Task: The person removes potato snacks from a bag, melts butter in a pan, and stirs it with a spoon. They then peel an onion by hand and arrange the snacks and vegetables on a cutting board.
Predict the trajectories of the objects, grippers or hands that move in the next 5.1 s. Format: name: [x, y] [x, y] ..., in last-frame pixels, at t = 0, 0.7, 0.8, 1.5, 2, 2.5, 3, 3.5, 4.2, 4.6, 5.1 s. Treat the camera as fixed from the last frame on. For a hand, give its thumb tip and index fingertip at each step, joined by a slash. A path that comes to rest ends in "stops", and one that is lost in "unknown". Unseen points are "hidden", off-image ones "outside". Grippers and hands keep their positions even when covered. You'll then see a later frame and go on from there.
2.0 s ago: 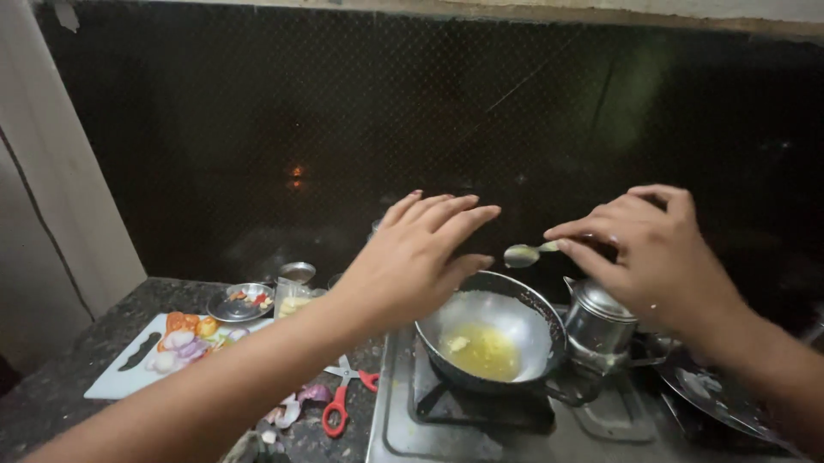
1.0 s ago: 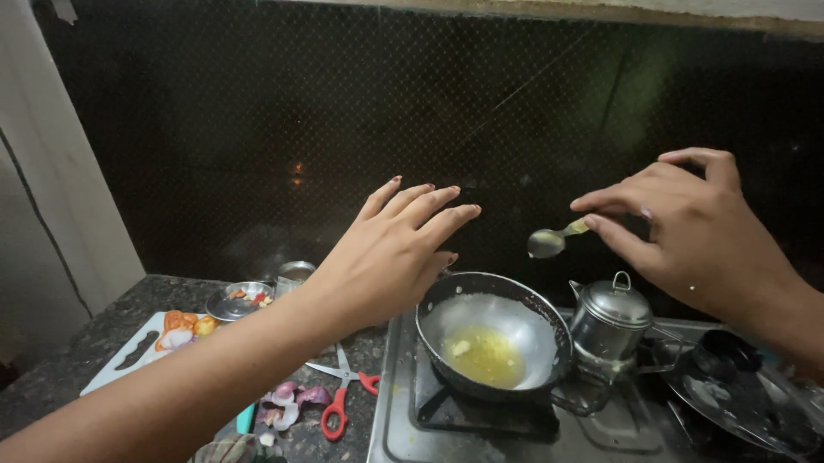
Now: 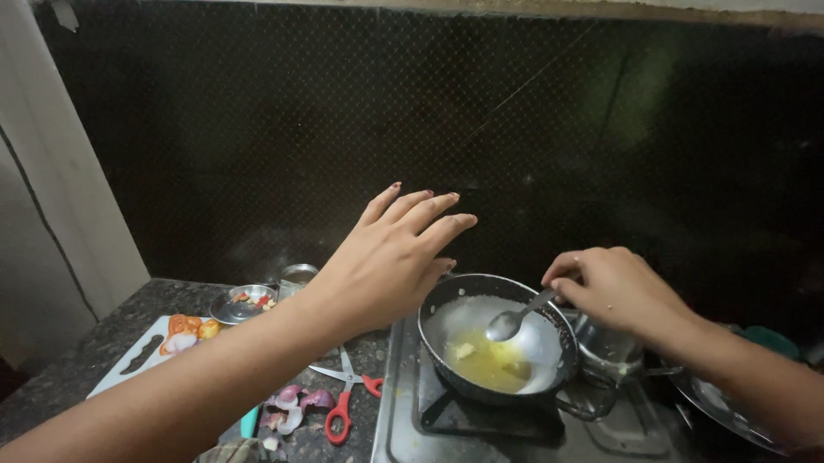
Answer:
small steel spoon: [524, 313] [509, 329] [507, 330] [495, 328] [497, 314] [496, 311] [496, 309] [494, 310] [472, 320] [478, 305] [501, 295]
left hand: [450, 268]/[469, 217] [441, 267]/[460, 217] [441, 266]/[459, 218] [435, 272]/[453, 220] stops
right hand: [554, 286]/[553, 288] [538, 301]/[535, 302] [539, 305]/[536, 308] [529, 305]/[526, 304] [526, 294]/[525, 292] [522, 295]/[519, 289] [526, 293]/[520, 289] [523, 294]/[517, 288] [511, 313]/[487, 305] [509, 315]/[487, 305] [532, 305]/[516, 293]

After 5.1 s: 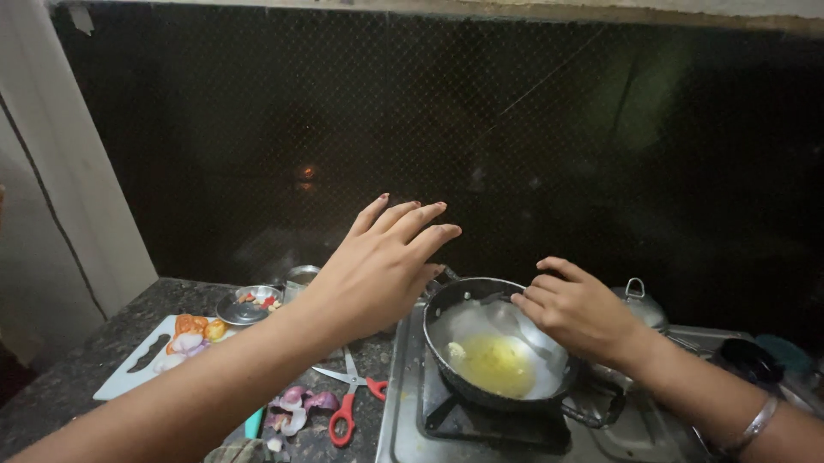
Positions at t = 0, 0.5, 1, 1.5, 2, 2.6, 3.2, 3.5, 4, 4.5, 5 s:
small steel spoon: [505, 300] [525, 315] [521, 319] [502, 319] [502, 318] [505, 317] [495, 325] [497, 339] [496, 338] [507, 328] [512, 293]
left hand: [435, 274]/[454, 227] [435, 273]/[451, 227] [434, 275]/[449, 229] [432, 276]/[447, 230] [428, 275]/[441, 231] [417, 263]/[431, 223] stops
right hand: [536, 310]/[520, 297] [549, 318]/[535, 310] [561, 293]/[549, 295] [544, 303]/[534, 299] [538, 300]/[531, 295] [542, 301]/[536, 294] [529, 306]/[527, 301] [537, 315]/[529, 310] [546, 313]/[537, 315] [550, 310]/[541, 306] [563, 284]/[540, 278]

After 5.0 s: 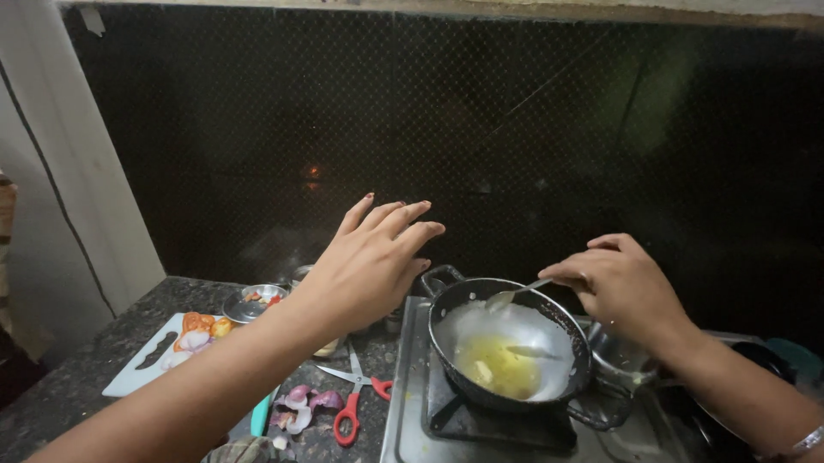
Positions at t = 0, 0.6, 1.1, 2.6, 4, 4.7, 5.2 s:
small steel spoon: [518, 292] [549, 251] [513, 244] [508, 255] stops
left hand: [424, 267]/[438, 228] [560, 262]/[559, 219] [598, 304]/[611, 272] [583, 320]/[593, 292] [574, 318]/[587, 292] [575, 322]/[586, 295] [574, 324]/[584, 298]
right hand: [570, 284]/[546, 278] [584, 253]/[575, 243] [594, 282]/[571, 299] [571, 298]/[556, 320] [570, 292]/[550, 313] [572, 296]/[551, 319] [569, 299]/[551, 323]

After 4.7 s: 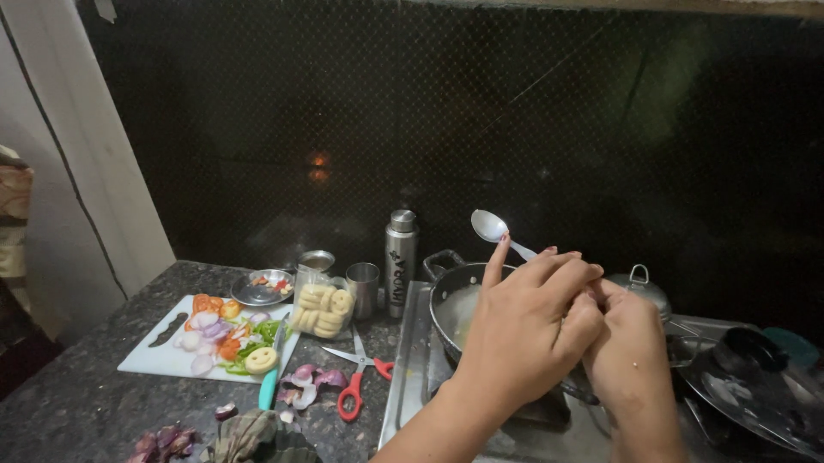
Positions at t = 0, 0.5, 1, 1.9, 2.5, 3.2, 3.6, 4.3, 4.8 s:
small steel spoon: [512, 244] [512, 245] [512, 245] [509, 251] [514, 297] [539, 302] [546, 328] [528, 334] [510, 294]
left hand: [584, 300]/[594, 276] [583, 302]/[592, 279] [575, 298]/[586, 271] [564, 298]/[576, 271] [505, 236]/[498, 218] [496, 251]/[492, 240] [494, 257]/[491, 248] [492, 252]/[488, 245] [472, 248]/[471, 242]
right hand: [579, 279]/[558, 302] [575, 283]/[557, 306] [567, 288]/[558, 291] [562, 288]/[554, 296] [553, 275]/[544, 264] [569, 274]/[552, 273] [575, 294]/[565, 295] [571, 302]/[559, 307] [547, 276]/[539, 271]

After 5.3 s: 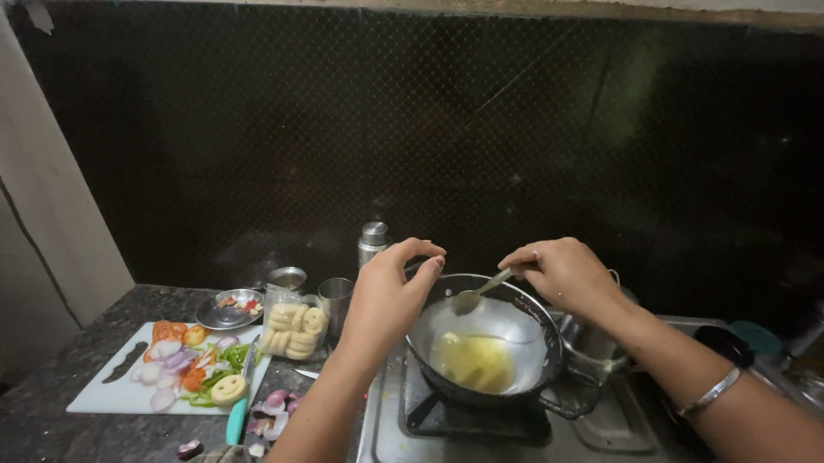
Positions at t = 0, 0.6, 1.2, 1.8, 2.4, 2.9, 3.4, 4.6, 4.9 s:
small steel spoon: [483, 291] [481, 288] [503, 264] [479, 281] hidden hidden hidden hidden hidden
left hand: [437, 260]/[436, 252] [436, 260]/[437, 252] [507, 276]/[503, 231] [548, 322]/[561, 277] [541, 326]/[556, 285] [530, 326]/[546, 291] [534, 328]/[551, 298] stops
right hand: [518, 272]/[505, 262] [524, 270]/[503, 259] [519, 253]/[516, 238] [549, 276]/[546, 260] [556, 281]/[549, 253] [544, 282]/[533, 260] [544, 288]/[533, 258] stops

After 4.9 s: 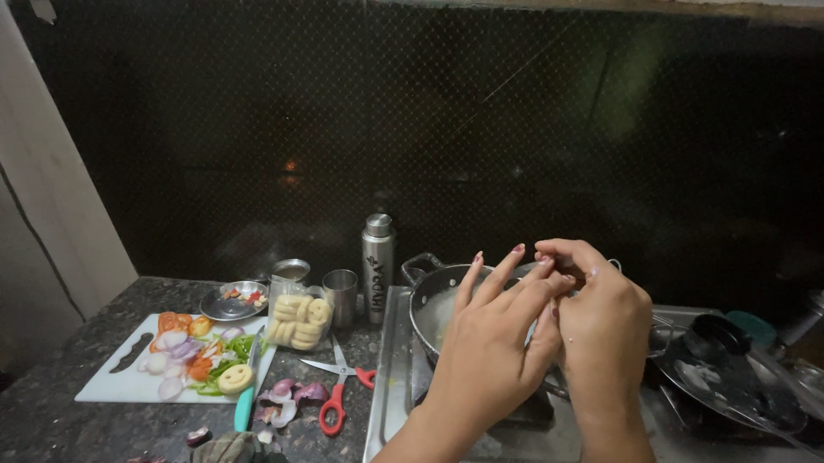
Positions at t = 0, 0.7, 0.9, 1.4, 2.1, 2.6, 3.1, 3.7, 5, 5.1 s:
left hand: [551, 315]/[568, 282] [553, 314]/[567, 282] [553, 312]/[568, 283] [550, 309]/[566, 280] [549, 309]/[562, 279] [548, 308]/[561, 278] [545, 307]/[559, 278] [544, 307]/[558, 276] [536, 304]/[550, 275] [537, 304]/[551, 275]
right hand: [561, 275]/[547, 248] [556, 272]/[547, 244] [559, 272]/[549, 246] [556, 269]/[546, 242] [551, 266]/[543, 243] [546, 266]/[538, 242] stops

